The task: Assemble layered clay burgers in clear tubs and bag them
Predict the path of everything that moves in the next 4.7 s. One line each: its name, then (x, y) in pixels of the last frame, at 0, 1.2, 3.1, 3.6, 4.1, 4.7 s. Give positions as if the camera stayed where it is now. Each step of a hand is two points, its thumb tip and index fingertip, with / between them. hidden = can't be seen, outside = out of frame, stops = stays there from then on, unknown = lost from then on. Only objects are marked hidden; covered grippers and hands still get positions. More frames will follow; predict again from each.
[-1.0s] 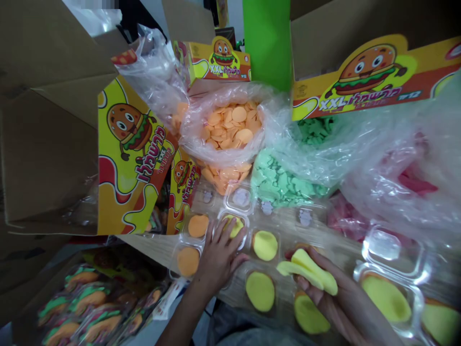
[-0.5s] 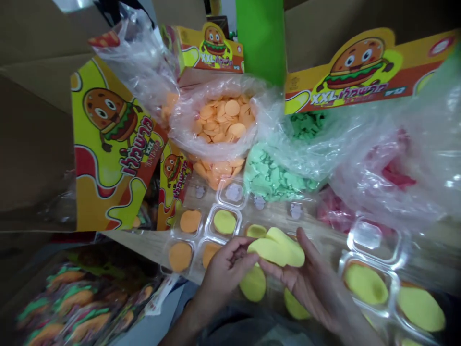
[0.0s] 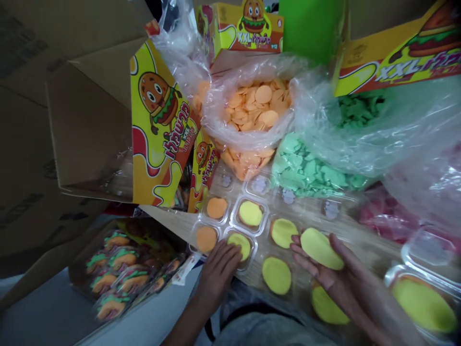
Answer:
yellow clay slice: (321, 248) (214, 205) (265, 156) stops
yellow clay slice: hidden hidden hidden hidden outside (177, 241)
left hand: (234, 264)/(242, 256) (207, 203)/(206, 197) unknown
right hand: (322, 237)/(304, 235) (285, 254)/(274, 249) outside unknown

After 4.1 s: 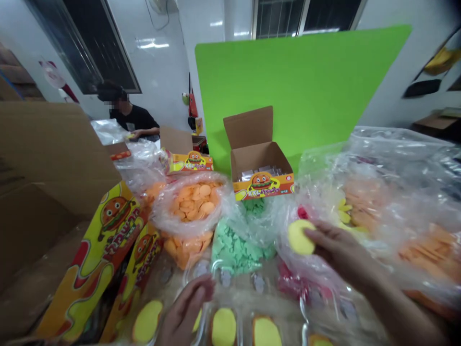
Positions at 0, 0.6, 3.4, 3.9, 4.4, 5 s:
yellow clay slice: (302, 236) outside hidden hidden hidden hidden
stack of pink clay slices: hidden hidden hidden hidden (310, 232) (329, 229)
left hand: (201, 291)/(207, 283) outside (301, 236)/(296, 239) (299, 192)/(301, 188) (249, 185)/(243, 178) (265, 193)/(263, 188)
right hand: (307, 228)/(299, 227) (231, 333)/(232, 305) unknown

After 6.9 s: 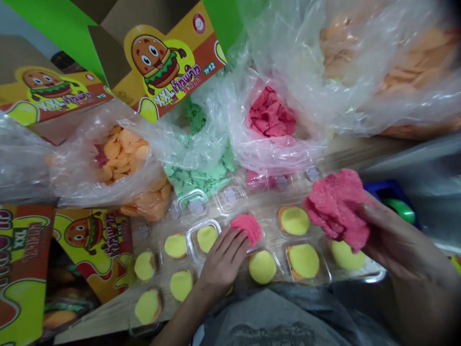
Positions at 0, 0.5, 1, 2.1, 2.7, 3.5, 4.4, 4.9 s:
stack of pink clay slices: (340, 208) (255, 242) (270, 227) (210, 255) (209, 269) (230, 247) (235, 246) (222, 257)
pink scalloped clay slice: hidden hidden hidden hidden (183, 258) (164, 253) (176, 246) (176, 247)
left hand: (243, 251)/(251, 241) (238, 236)/(237, 220) (207, 256)/(213, 250) (202, 250)/(203, 244) (172, 256)/(179, 242) (153, 248)/(160, 243) (187, 260)/(181, 241) (196, 265)/(173, 244)
right hand: (356, 203)/(344, 184) (260, 260)/(249, 212) (274, 225)/(271, 200) (213, 270)/(212, 228) (213, 269)/(208, 234) (232, 247)/(229, 224) (237, 244)/(235, 224) (225, 252)/(222, 232)

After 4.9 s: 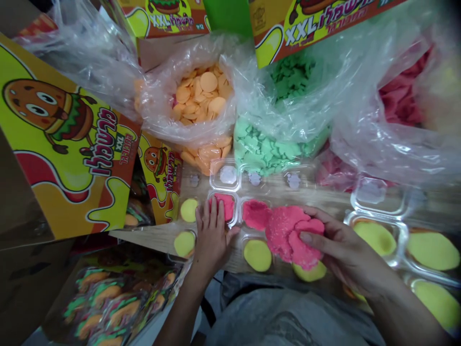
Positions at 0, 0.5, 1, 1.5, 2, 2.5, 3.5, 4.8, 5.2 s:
stack of pink clay slices: (294, 236) (282, 269) (276, 268) (318, 261) outside outside outside outside outside
pink scalloped clay slice: hidden hidden hidden hidden (398, 248) (381, 232) (372, 232) stops
pink scalloped clay slice: hidden hidden hidden hidden hidden hidden hidden (447, 252) (437, 244)
left hand: (239, 230)/(224, 202) (255, 259)/(256, 236) (263, 261)/(270, 241) (317, 277)/(319, 277) (407, 244)/(406, 241) (397, 257)/(397, 238) outside outside outside
right hand: (304, 234)/(296, 212) (293, 283)/(288, 242) (288, 277)/(285, 238) (341, 248)/(337, 239) outside outside outside outside outside

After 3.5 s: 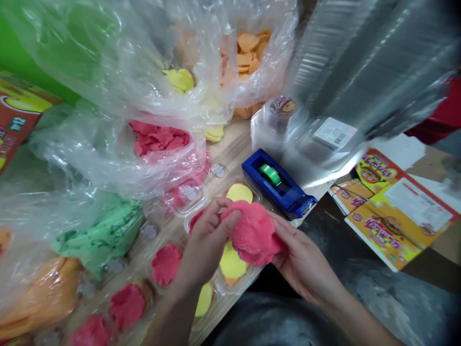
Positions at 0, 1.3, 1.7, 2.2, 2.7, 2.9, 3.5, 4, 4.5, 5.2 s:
stack of pink clay slices: (254, 234) (288, 255) (317, 277) (318, 265) (257, 258) (233, 256) (228, 279) (238, 259) stops
pink scalloped clay slice: hidden hidden (284, 250) (266, 230) stops
left hand: (240, 210)/(238, 208) (242, 192)/(240, 180) (262, 243)/(267, 226) (254, 230)/(265, 223) (241, 268)/(240, 256) (215, 269)/(214, 258) (193, 305)/(184, 278) (221, 277)/(227, 257) (220, 287)/(221, 268) unknown
right hand: (271, 220)/(260, 211) (295, 251)/(283, 228) (309, 255)/(295, 233) (319, 248)/(304, 231) (263, 271)/(254, 237) (247, 268)/(240, 239) (235, 292)/(231, 268) (247, 277)/(237, 251) (253, 286)/(244, 269) (124, 150)/(125, 143)

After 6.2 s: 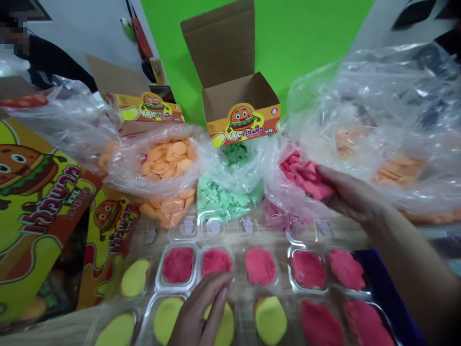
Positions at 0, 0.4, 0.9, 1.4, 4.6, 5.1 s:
small bunch of pink clay slices: (308, 179) (254, 287) (242, 299) (244, 320) hidden hidden
left hand: (225, 296)/(233, 281) (243, 293)/(240, 252) (242, 305)/(233, 273) (230, 315)/(233, 308) unknown
right hand: (316, 167)/(297, 169) (260, 317)/(239, 254) (246, 297)/(228, 270) (243, 325)/(224, 305) unknown

